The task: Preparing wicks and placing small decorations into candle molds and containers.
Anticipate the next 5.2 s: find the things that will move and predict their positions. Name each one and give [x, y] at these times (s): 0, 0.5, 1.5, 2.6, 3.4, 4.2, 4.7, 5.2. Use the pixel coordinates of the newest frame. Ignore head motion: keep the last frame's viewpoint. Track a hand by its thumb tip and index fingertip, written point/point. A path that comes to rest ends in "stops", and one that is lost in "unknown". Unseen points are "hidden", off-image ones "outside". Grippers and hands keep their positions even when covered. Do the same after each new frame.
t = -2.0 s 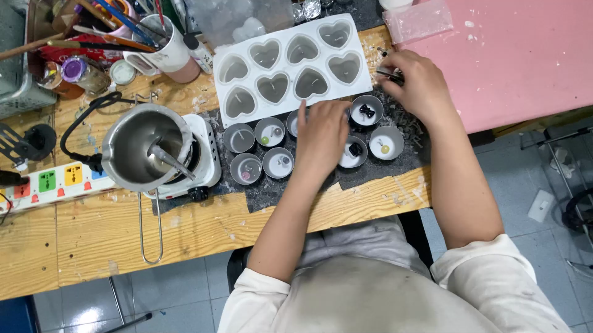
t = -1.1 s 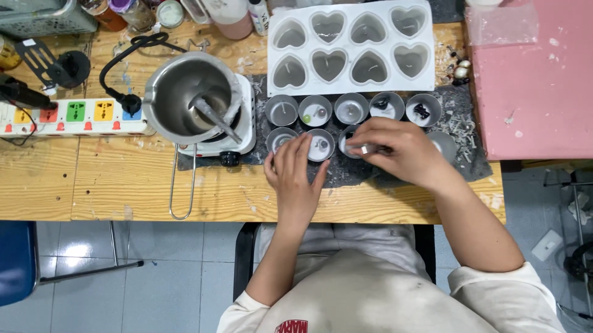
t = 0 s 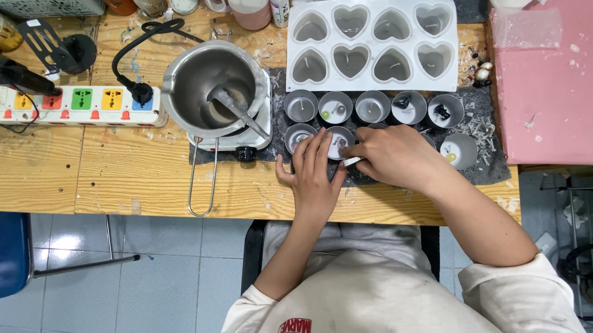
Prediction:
metal tweezers: [352, 161] [349, 163] [492, 70] [368, 141] [404, 218] [423, 215] [469, 146] [355, 98]
small black bow decoration: hidden hidden hidden [334, 163] hidden [391, 180] [420, 127] [326, 103]
left hand: [344, 167]/[329, 134] [346, 172]/[330, 135] [413, 125]/[413, 106] [336, 168]/[330, 147] [373, 202]/[372, 180] [380, 188]/[390, 175] [368, 163]/[373, 152] [355, 151]/[347, 129]
right hand: [361, 165]/[342, 156] [356, 168]/[346, 154] [486, 83]/[498, 69] [344, 159]/[341, 152] [385, 199]/[377, 185] [393, 189]/[395, 178] [429, 136]/[435, 129] [341, 108]/[337, 96]

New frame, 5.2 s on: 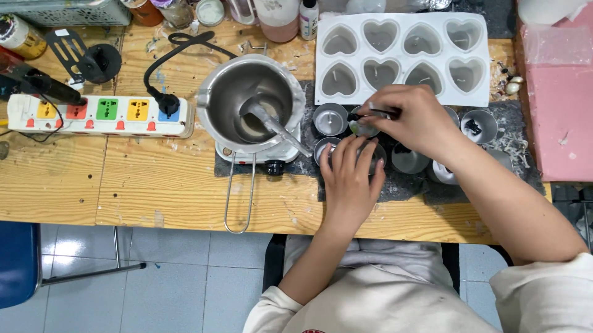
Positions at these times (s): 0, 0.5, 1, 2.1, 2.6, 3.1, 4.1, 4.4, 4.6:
metal tweezers: [382, 111] [339, 105] [328, 110] [335, 113] [506, 92] [502, 156] [481, 130] stops
small black bow decoration: [353, 117] [324, 119] hidden hidden [318, 116] stops
left hand: [380, 164]/[372, 142] [381, 162]/[372, 141] [381, 163]/[373, 144] [381, 163]/[374, 143] [382, 162]/[378, 145] [391, 169]/[391, 162] [427, 141]/[440, 118] [428, 140]/[433, 119] [429, 140]/[434, 118]
right hand: [367, 121]/[363, 109] [335, 121]/[335, 107] [333, 118]/[327, 110] [344, 116]/[326, 112] [503, 80]/[467, 94] [514, 150]/[499, 149] [469, 128]/[478, 124] stops

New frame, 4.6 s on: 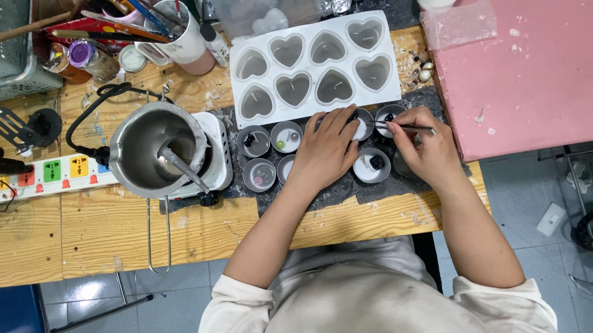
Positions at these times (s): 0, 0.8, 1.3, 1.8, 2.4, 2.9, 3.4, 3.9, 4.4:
metal tweezers: [402, 127] [409, 61] [401, 65] [398, 61] [402, 55] [404, 55] [417, 51] [455, 45] [461, 118]
left hand: [355, 144]/[355, 122] [364, 113]/[357, 89] [365, 116]/[356, 91] [366, 118]/[356, 92] [366, 120]/[355, 93] [367, 121]/[356, 92] [364, 130]/[355, 98] [343, 140]/[331, 108] [351, 151]/[342, 119]
right hand: [390, 127]/[398, 122] [403, 68]/[410, 59] [394, 69]/[401, 64] [391, 63]/[394, 61] [396, 53]/[402, 55] [395, 55]/[402, 56] [410, 49]/[418, 48] [441, 45]/[443, 44] [451, 116]/[460, 117]

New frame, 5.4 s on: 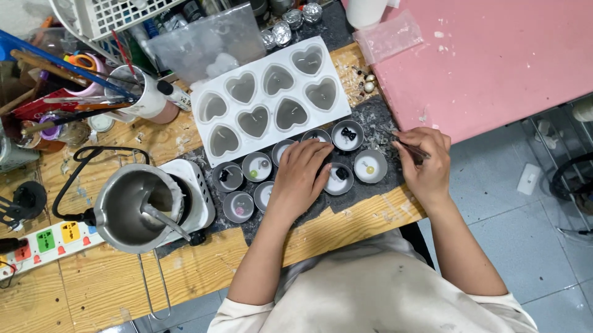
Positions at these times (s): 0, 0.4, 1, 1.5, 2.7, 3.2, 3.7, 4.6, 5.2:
metal tweezers: [410, 146] [417, 141] [413, 158] [380, 180] [319, 133] [246, 89] [249, 92] stops
short white candle wick: hidden hidden hidden [336, 161] [273, 141] hidden hidden hidden hidden
left hand: [330, 168]/[330, 146] [332, 170]/[330, 147] [340, 171]/[335, 142] [332, 163]/[331, 146] [281, 172]/[267, 147] [289, 177]/[269, 153] stops
right hand: [395, 145]/[403, 142] [403, 142]/[413, 136] [398, 153]/[408, 151] [367, 181]/[375, 177] [303, 142]/[297, 134] [248, 95]/[250, 88] [254, 98]/[253, 90] stops

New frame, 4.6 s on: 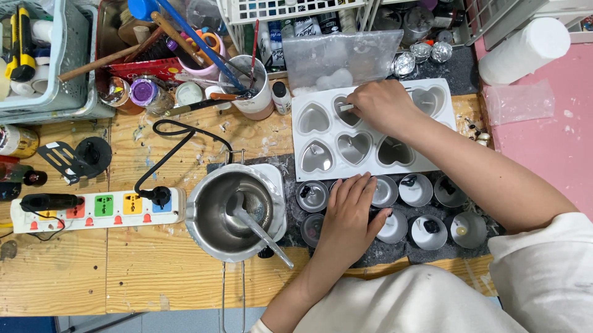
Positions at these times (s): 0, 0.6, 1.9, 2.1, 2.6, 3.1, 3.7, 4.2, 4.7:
metal tweezers: [347, 107] [348, 107] [349, 108] [350, 108] [446, 125] [520, 193] [479, 181] [528, 195] [573, 223]
short white candle wick: hidden hidden hidden hidden hidden hidden hidden [484, 188] [504, 211]
left hand: [389, 212]/[372, 180] [388, 213]/[371, 179] [390, 212]/[372, 180] [391, 212]/[373, 180] [395, 213]/[383, 181] [437, 220]/[436, 191] [463, 196]/[466, 174] [485, 207]/[488, 182] [494, 223]/[505, 203]
right hand: [353, 114]/[353, 105] [353, 115]/[353, 106] [354, 115]/[355, 106] [354, 115]/[356, 106] [440, 133]/[436, 115] [506, 201]/[513, 189] [475, 189]/[481, 183] [494, 192]/[494, 186] [510, 218]/[514, 216]

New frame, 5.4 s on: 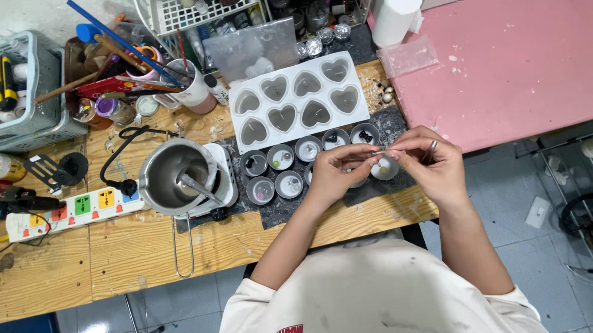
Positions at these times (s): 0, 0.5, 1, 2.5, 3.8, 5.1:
metal tweezers: [431, 150] [398, 147] [363, 142] [249, 101] [249, 102] [272, 71]
short white candle wick: [381, 152] [358, 162] [317, 152] hidden hidden [231, 101]
left hand: [371, 162]/[374, 148] [347, 162]/[355, 159] [318, 163]/[318, 144] [297, 166]/[282, 144] stops
right hand: [392, 154]/[392, 150] [371, 157]/[370, 162] [334, 154]/[332, 148] [252, 110]/[256, 102] [252, 111]/[252, 103] [263, 83]/[260, 81]

